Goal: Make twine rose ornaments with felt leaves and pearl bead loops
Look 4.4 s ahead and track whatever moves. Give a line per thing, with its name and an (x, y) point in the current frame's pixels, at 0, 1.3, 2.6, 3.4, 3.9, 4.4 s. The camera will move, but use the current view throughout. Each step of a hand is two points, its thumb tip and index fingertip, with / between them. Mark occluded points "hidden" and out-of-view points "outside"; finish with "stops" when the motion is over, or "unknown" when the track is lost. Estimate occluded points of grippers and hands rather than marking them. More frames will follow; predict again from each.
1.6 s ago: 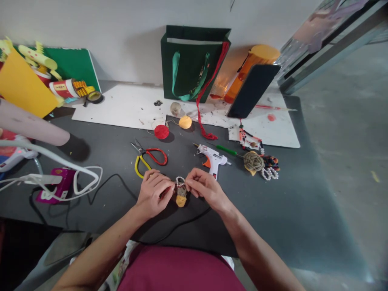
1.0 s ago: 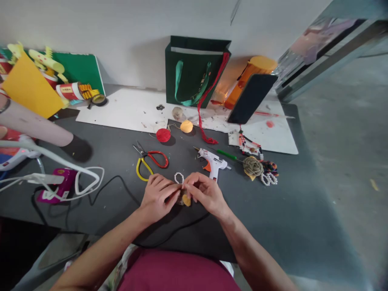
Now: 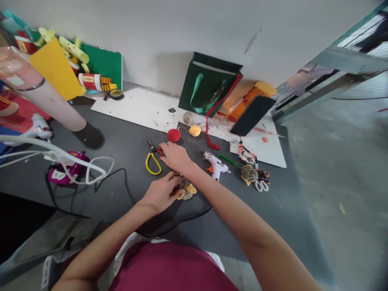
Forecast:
scissors with red and yellow handles: (155, 157) (216, 221) (195, 221) (195, 220) (199, 222) (199, 221)
left hand: (178, 189)/(184, 183) (174, 190)/(176, 191) (171, 194)/(171, 197) (169, 195)/(170, 198) (172, 195)/(172, 198) (167, 190)/(166, 192)
right hand: (160, 158)/(161, 148) (214, 208)/(195, 211) (185, 209)/(180, 220) (181, 208)/(177, 220) (183, 206)/(180, 218) (188, 207)/(181, 221)

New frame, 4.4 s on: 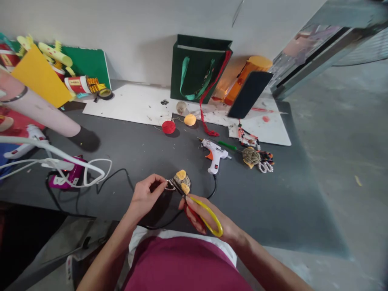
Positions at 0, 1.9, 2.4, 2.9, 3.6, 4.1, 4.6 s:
twine rose ornament with yellow leaves and pearl loop: (252, 157) (252, 157) (254, 156) (261, 156) (209, 167) (185, 158) (183, 158)
scissors with red and yellow handles: (198, 209) (249, 196) stops
left hand: (166, 183)/(165, 185) (133, 223)/(131, 228) unknown
right hand: (186, 197)/(182, 211) (280, 156)/(275, 153) (265, 157)/(266, 155) (252, 161)/(255, 152) (212, 157)/(207, 165) (194, 163)/(191, 155) (197, 160)/(198, 149)

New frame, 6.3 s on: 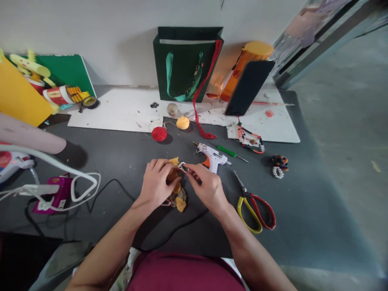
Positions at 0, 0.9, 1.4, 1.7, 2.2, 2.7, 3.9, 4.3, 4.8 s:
twine rose ornament with yellow leaves and pearl loop: (175, 169) (175, 169) (175, 170) (176, 170) (174, 176) (174, 175) (174, 176) (170, 174) (170, 177)
left hand: (177, 176)/(176, 170) (171, 173)/(173, 175) (172, 174)/(173, 175) (171, 173)/(172, 176) (171, 173)/(166, 184) (175, 181)/(170, 180) (173, 181)/(174, 179) (170, 173)/(166, 182) (176, 169)/(165, 181)
right hand: (189, 173)/(182, 169) (184, 170)/(185, 170) (185, 169)/(187, 169) (191, 169)/(188, 170) (189, 171)/(185, 171) (190, 171)/(186, 171) (188, 174)/(185, 174) (183, 176)/(182, 176) (181, 179)/(179, 181)

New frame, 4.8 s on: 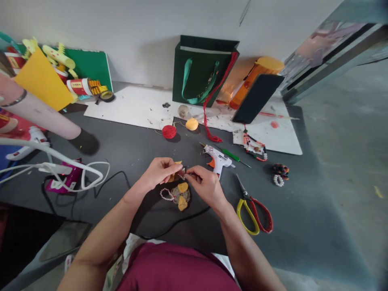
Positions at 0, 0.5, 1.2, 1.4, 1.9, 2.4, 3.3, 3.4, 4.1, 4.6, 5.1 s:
twine rose ornament with yellow leaves and pearl loop: (176, 171) (180, 169) (180, 167) (182, 165) (183, 164) (184, 165) (177, 165) (177, 166) (177, 183) stops
left hand: (185, 164)/(172, 174) (183, 179)/(186, 176) (183, 171)/(182, 170) (180, 171)/(181, 170) (180, 168)/(187, 168) (181, 166)/(186, 164) (171, 160)/(178, 157) (171, 160)/(177, 157) (183, 168)/(179, 177) (185, 179)/(184, 176) (184, 174)/(182, 175)
right hand: (186, 174)/(185, 176) (184, 177)/(185, 183) (189, 172)/(187, 176) (188, 176)/(186, 180) (189, 168)/(183, 168) (188, 167)/(185, 168) (189, 174)/(190, 179) (189, 174)/(189, 179) (189, 171)/(191, 176) (186, 175)/(189, 181) (188, 174)/(185, 175)

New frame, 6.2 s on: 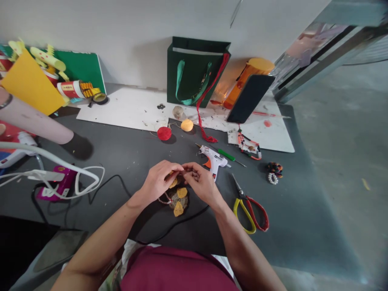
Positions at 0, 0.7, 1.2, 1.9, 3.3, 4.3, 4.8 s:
twine rose ornament with yellow leaves and pearl loop: (175, 181) (178, 170) (179, 169) (174, 168) (176, 174) (177, 170) (179, 172)
scissors with red and yellow handles: (247, 209) (247, 209) (247, 209) (247, 209) (242, 206) (218, 209) (213, 197)
left hand: (177, 173)/(182, 171) (177, 171)/(181, 171) (178, 171)/(181, 171) (169, 165)/(176, 165) (177, 168)/(177, 166) (178, 170)/(169, 169) (173, 169)/(172, 171)
right hand: (181, 173)/(180, 171) (182, 172)/(181, 171) (184, 170)/(184, 173) (185, 175)/(187, 181) (246, 209)/(245, 194) (209, 189)/(198, 198) (201, 182)/(195, 199)

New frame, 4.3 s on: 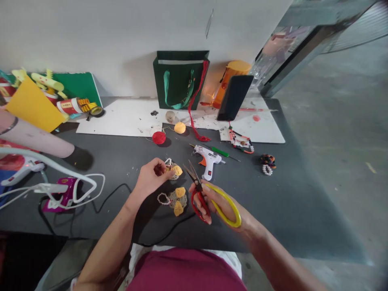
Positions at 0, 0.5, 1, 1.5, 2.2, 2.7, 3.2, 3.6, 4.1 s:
twine rose ornament with yellow leaves and pearl loop: (178, 200) (178, 200) (178, 200) (178, 200) (178, 200) (178, 200) (178, 200) (174, 199) (170, 169)
scissors with red and yellow handles: (210, 201) (206, 191) (199, 184) (197, 183) (199, 185) (245, 195) (237, 199) (248, 204) (248, 204)
left hand: (174, 171)/(166, 171) (170, 170)/(169, 173) (172, 174)/(173, 176) (173, 174)/(173, 176) (173, 174)/(173, 177) (158, 189)/(157, 195) unknown
right hand: (201, 184)/(193, 194) (195, 179)/(192, 196) (185, 174)/(190, 192) (181, 179)/(191, 189) (184, 178)/(192, 190) (239, 191)/(245, 186) (227, 195)/(226, 188) (180, 208)/(169, 198) (185, 162)/(184, 157)

